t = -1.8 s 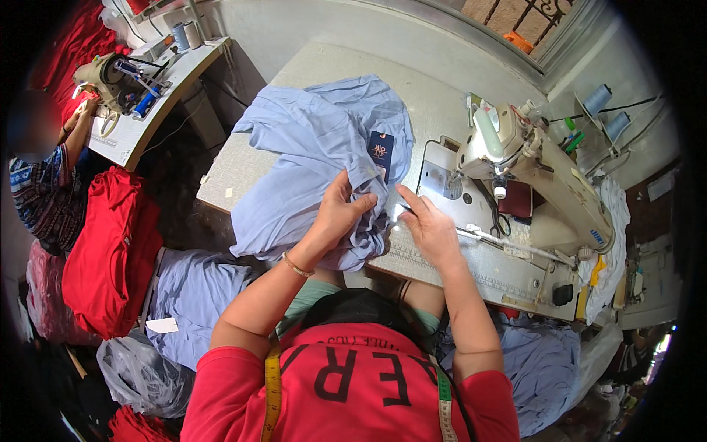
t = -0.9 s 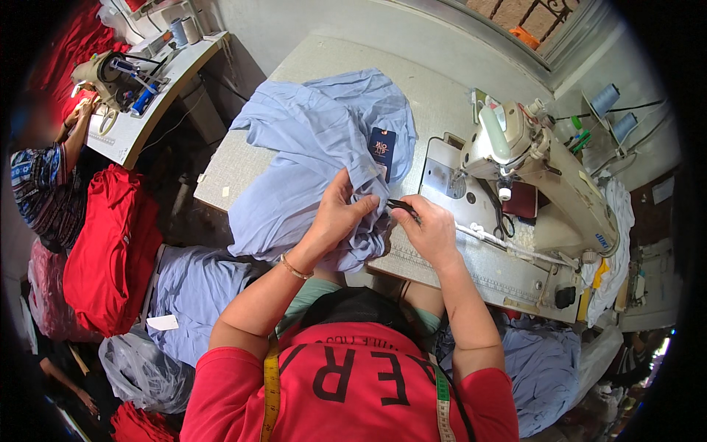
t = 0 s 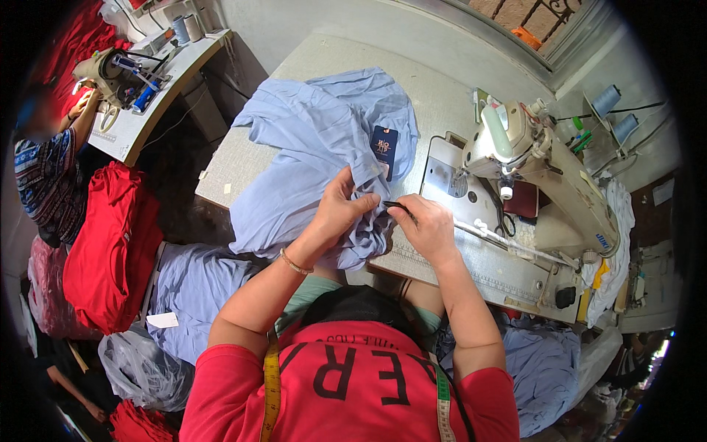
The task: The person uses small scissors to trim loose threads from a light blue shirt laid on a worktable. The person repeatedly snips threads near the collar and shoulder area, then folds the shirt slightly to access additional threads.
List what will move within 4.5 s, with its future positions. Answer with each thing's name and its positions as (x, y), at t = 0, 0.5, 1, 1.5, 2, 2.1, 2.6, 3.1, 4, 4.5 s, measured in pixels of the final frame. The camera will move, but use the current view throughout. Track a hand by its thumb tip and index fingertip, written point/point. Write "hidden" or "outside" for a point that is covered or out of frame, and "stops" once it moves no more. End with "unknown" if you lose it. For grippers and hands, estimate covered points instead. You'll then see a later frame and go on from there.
light blue shirt with navy tag: (318, 164) (319, 164) (317, 165) (317, 166) (317, 166) (316, 166) (321, 165) (324, 163) (333, 164) (333, 164)
small thread snips: (401, 208) (409, 203) (407, 203) (400, 217) (399, 216) (428, 200) (413, 211) (422, 206) (433, 206) (432, 206)
left hand: (379, 200)/(378, 172) (379, 199)/(376, 172) (381, 202)/(377, 173) (379, 201)/(372, 180) (378, 204)/(372, 180) (379, 203)/(373, 177) (397, 235)/(401, 202) (387, 209)/(382, 202) (400, 208)/(395, 211) (400, 208)/(394, 210)
right hand: (391, 211)/(402, 207) (401, 201)/(404, 205) (392, 205)/(396, 203) (395, 213)/(396, 205) (396, 212)/(403, 205) (412, 202)/(421, 197) (395, 206)/(392, 201) (403, 201)/(402, 203) (419, 198)/(415, 202) (418, 196)/(415, 198)

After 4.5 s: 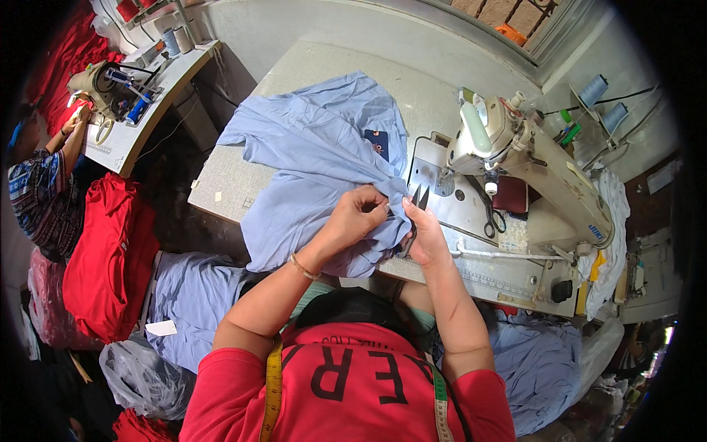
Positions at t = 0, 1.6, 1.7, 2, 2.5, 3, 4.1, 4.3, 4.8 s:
small thread snips: (419, 206) (398, 207) (398, 207) (398, 206) (397, 207) (403, 209) (395, 203) stops
right hand: (404, 196)/(402, 199) (401, 217)/(405, 207) stops

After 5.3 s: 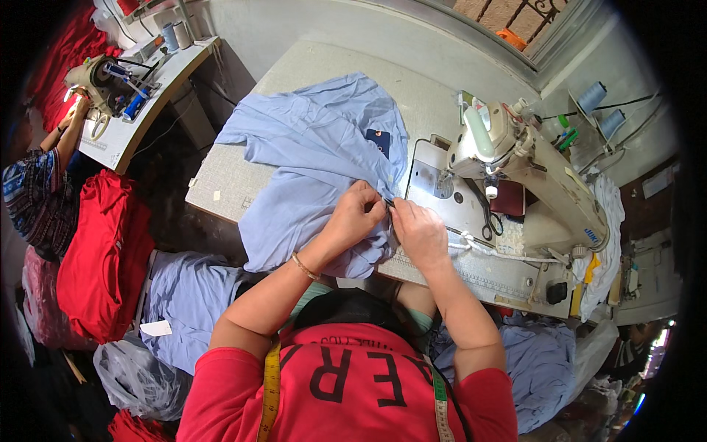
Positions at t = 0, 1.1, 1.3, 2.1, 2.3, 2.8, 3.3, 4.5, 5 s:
small thread snips: (392, 204) (397, 207) (395, 206) (390, 205) (389, 205) (392, 205) (398, 208) (412, 198) (401, 212)
right hand: (393, 213)/(398, 205) (392, 213)/(400, 208) (392, 213)/(399, 207) (391, 213)/(396, 210) (391, 213)/(395, 210) (390, 210)/(397, 208) (390, 210)/(400, 208) (388, 203)/(394, 188) (397, 217)/(403, 207)

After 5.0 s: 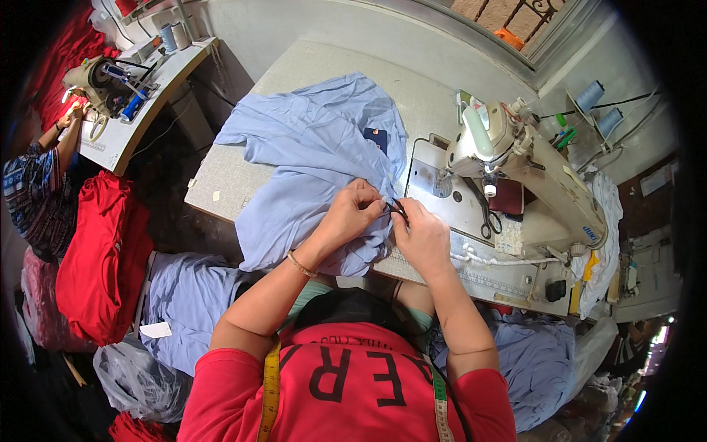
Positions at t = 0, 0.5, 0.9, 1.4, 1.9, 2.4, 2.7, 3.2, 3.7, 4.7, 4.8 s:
small thread snips: (401, 211) (396, 206) (390, 202) (391, 201) (430, 198) (449, 212) stops
left hand: (381, 204)/(379, 204) (381, 204)/(376, 205) (378, 204)/(373, 207) (378, 202)/(375, 206) (383, 203)/(381, 201) (380, 210)/(378, 205) (380, 214)/(380, 206) (371, 207)/(365, 197) (367, 203)/(362, 193) (379, 211)/(377, 208) (377, 212)/(376, 208)
right hand: (396, 216)/(402, 206) (395, 214)/(401, 203) (391, 212)/(394, 202) (394, 208)/(397, 201) (420, 204)/(420, 191) (456, 204)/(456, 203) (513, 231)/(516, 225) (389, 203)/(387, 182) (388, 210)/(394, 179) (392, 209)/(395, 189) (391, 207)/(394, 189)

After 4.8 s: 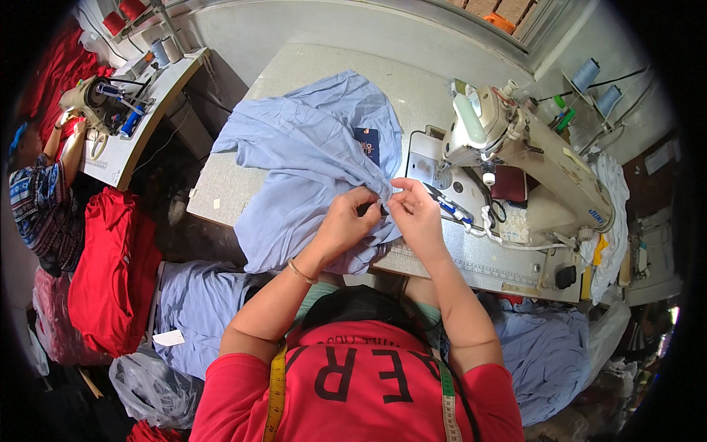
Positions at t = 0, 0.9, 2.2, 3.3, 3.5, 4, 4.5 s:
small thread snips: (447, 204) (436, 195) (394, 204) (390, 204) (391, 204) (382, 198) (404, 191)
right hand: (391, 202)/(392, 185) (442, 208)/(438, 192) (397, 214)/(403, 204) (391, 213)/(396, 202) (391, 213)/(396, 201) (388, 208)/(392, 198) (388, 199)/(394, 177)

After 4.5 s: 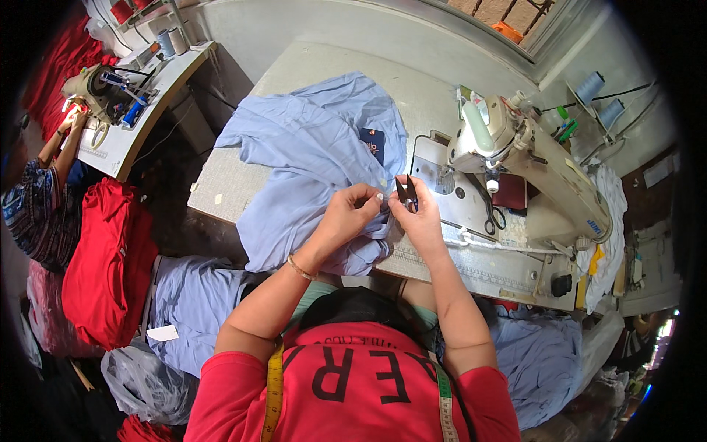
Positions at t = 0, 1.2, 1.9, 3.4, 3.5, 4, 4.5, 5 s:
small thread snips: (408, 194) (430, 215) (417, 187) (401, 196) (399, 204) (390, 208) stops
left hand: (381, 203)/(379, 203) (338, 207)/(339, 198) (375, 203)/(369, 194) (378, 203)/(377, 212) stops
right hand: (392, 202)/(398, 180) (414, 215)/(420, 201) (398, 188)/(394, 181) (402, 202)/(398, 188) (397, 214)/(398, 207) stops

